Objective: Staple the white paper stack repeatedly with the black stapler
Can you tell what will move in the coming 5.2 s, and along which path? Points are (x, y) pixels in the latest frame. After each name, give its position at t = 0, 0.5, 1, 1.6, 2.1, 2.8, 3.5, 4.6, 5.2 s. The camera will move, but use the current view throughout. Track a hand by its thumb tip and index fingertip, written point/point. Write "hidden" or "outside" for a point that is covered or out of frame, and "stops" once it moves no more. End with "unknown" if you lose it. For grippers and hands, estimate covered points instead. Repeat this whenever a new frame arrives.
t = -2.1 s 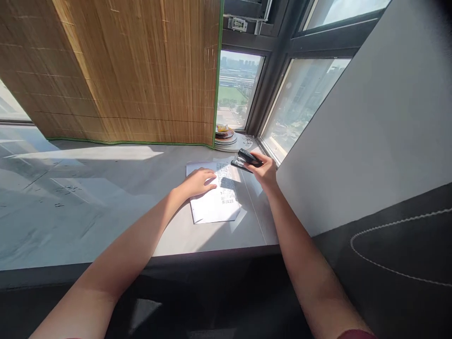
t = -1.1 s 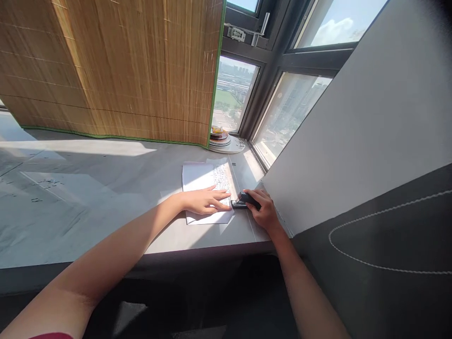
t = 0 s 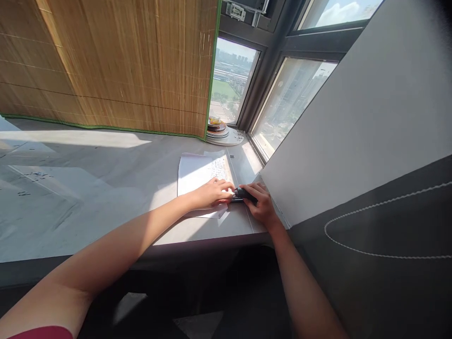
black stapler: (244, 196) (245, 196) (246, 193) (238, 192) (238, 194) (244, 193) (209, 179) (183, 205) (183, 205)
white paper stack: (205, 184) (206, 184) (208, 185) (208, 186) (209, 186) (208, 186) (207, 190) (224, 192) (152, 200)
left hand: (228, 201)/(228, 204) (222, 205)/(232, 206) (221, 209)/(234, 209) (223, 209)/(235, 207) (224, 209)/(236, 208) (224, 205)/(237, 196) (170, 140)/(175, 154) (156, 160)/(158, 160) (102, 181)/(102, 171)
right hand: (244, 197)/(237, 188) (244, 196)/(236, 186) (243, 195)/(235, 183) (243, 192)/(234, 186) (242, 193)/(233, 186) (250, 191)/(243, 179) (210, 181)/(210, 176) (225, 165)/(230, 156) (157, 164)/(163, 156)

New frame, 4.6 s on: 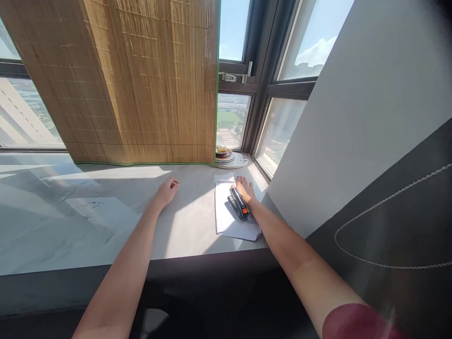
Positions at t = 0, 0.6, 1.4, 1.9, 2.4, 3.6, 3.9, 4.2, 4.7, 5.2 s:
black stapler: (238, 203) (238, 203) (238, 203) (238, 203) (206, 201) (205, 203) (198, 204) (199, 204) (213, 199) (209, 201)
white paper stack: (236, 210) (175, 218) (200, 217) (209, 216) (208, 221) stops
left hand: (177, 185)/(178, 185) (137, 205)/(137, 197) (145, 208)/(150, 202) (191, 217)/(194, 209) (190, 216)/(193, 207) (183, 203)/(175, 191) (174, 196)/(191, 202) (180, 196)/(188, 203) (173, 196)/(179, 199) (195, 206)/(200, 210)
right hand: (234, 185)/(238, 177) (178, 189)/(182, 181) (200, 189)/(202, 180) (209, 186)/(206, 186) (213, 208)/(209, 202) (209, 210)/(208, 205) (209, 210)/(200, 214) (211, 208)/(204, 212) (218, 203)/(220, 200) (212, 205)/(216, 204)

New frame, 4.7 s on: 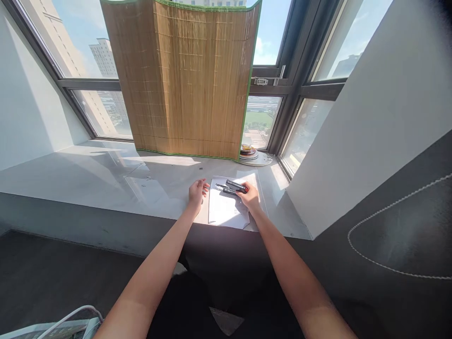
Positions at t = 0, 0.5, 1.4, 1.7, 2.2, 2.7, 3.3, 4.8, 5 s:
small strip of staples: (201, 169) (201, 169) (201, 169) (201, 169) (201, 169) (202, 168) (209, 164) (221, 179) (221, 178)
left hand: (203, 176)/(206, 181) (218, 186)/(221, 192) (221, 189)/(225, 195) (222, 188)/(224, 195) (196, 175)/(199, 179) (200, 171)/(202, 167) (208, 164)/(211, 165) (225, 181)/(226, 181) (224, 181)/(224, 181)
right hand: (237, 191)/(239, 189) (232, 190)/(235, 190) (234, 188)/(231, 189) (255, 179)/(255, 180) (259, 178)/(255, 175) (246, 170)/(244, 172) (233, 180)/(232, 176) stops

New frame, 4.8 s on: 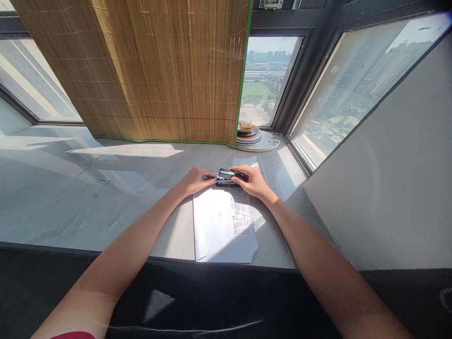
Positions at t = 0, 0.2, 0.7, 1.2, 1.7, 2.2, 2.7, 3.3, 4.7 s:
black stapler: (230, 177) (230, 177) (236, 176) (230, 174) (243, 166) (259, 180) (264, 216) stops
white paper stack: (224, 220) (224, 220) (224, 220) (224, 220) (217, 205) (215, 205) (212, 205) (214, 205) (219, 209)
left hand: (216, 181)/(217, 180) (215, 180)/(214, 180) (213, 180)/(215, 178) (217, 172)/(217, 168) (204, 168)/(206, 169) (217, 177)/(221, 176) (236, 226)/(242, 225) (237, 226)/(245, 230) (239, 233)/(251, 239)
right hand: (231, 177)/(228, 171) (231, 177)/(228, 171) (237, 174)/(233, 169) (232, 171)/(229, 165) (244, 163)/(243, 159) (262, 180)/(258, 172) (273, 218)/(263, 206) (272, 219)/(262, 209) (274, 219)/(255, 212)

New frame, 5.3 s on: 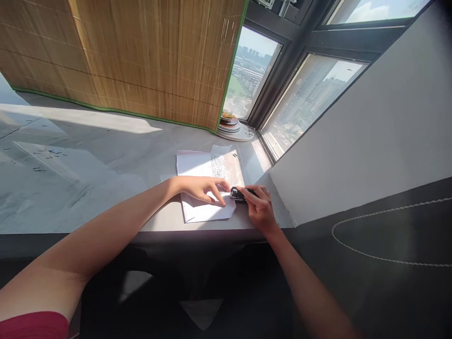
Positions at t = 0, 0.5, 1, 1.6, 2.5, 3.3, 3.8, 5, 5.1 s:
black stapler: (242, 194) (252, 189) (211, 172) (213, 176) (213, 176) (213, 176) (213, 176) (211, 162) (212, 162)
white paper stack: (205, 186) (208, 189) (208, 189) (229, 195) (162, 183) (212, 190) stops
left hand: (216, 205)/(225, 207) (206, 147)/(198, 162) (176, 129)/(163, 146) (160, 123)/(149, 141) (97, 110)/(108, 137) (172, 142)/(175, 147) (177, 147)/(178, 142) (196, 166)/(197, 160) (196, 166)/(197, 160)
right hand: (249, 197)/(235, 189) (253, 192)/(253, 182) (215, 180)/(215, 172) (233, 164)/(234, 156) (171, 150)/(179, 139) (215, 160)/(219, 152) (218, 150)/(216, 148) (215, 156)/(211, 147) (221, 153)/(217, 147)

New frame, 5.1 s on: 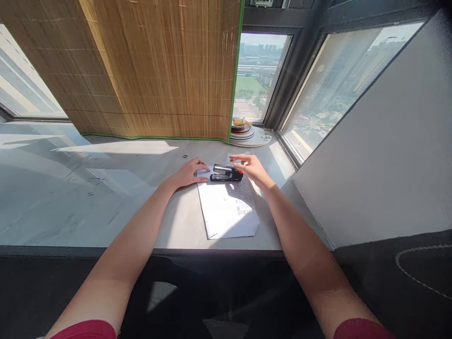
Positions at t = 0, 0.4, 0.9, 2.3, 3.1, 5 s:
black stapler: (226, 173) (226, 173) hidden (223, 159) (219, 177) (222, 178)
small strip of staples: (185, 156) (185, 156) (185, 156) (185, 156) (200, 160) hidden
left hand: (208, 179)/(211, 173) (208, 181)/(211, 171) (187, 146)/(200, 152) (198, 161)/(204, 159) (207, 162)/(203, 168) (188, 150)/(188, 157)
right hand: (233, 164)/(228, 158) (239, 173)/(232, 169) unknown

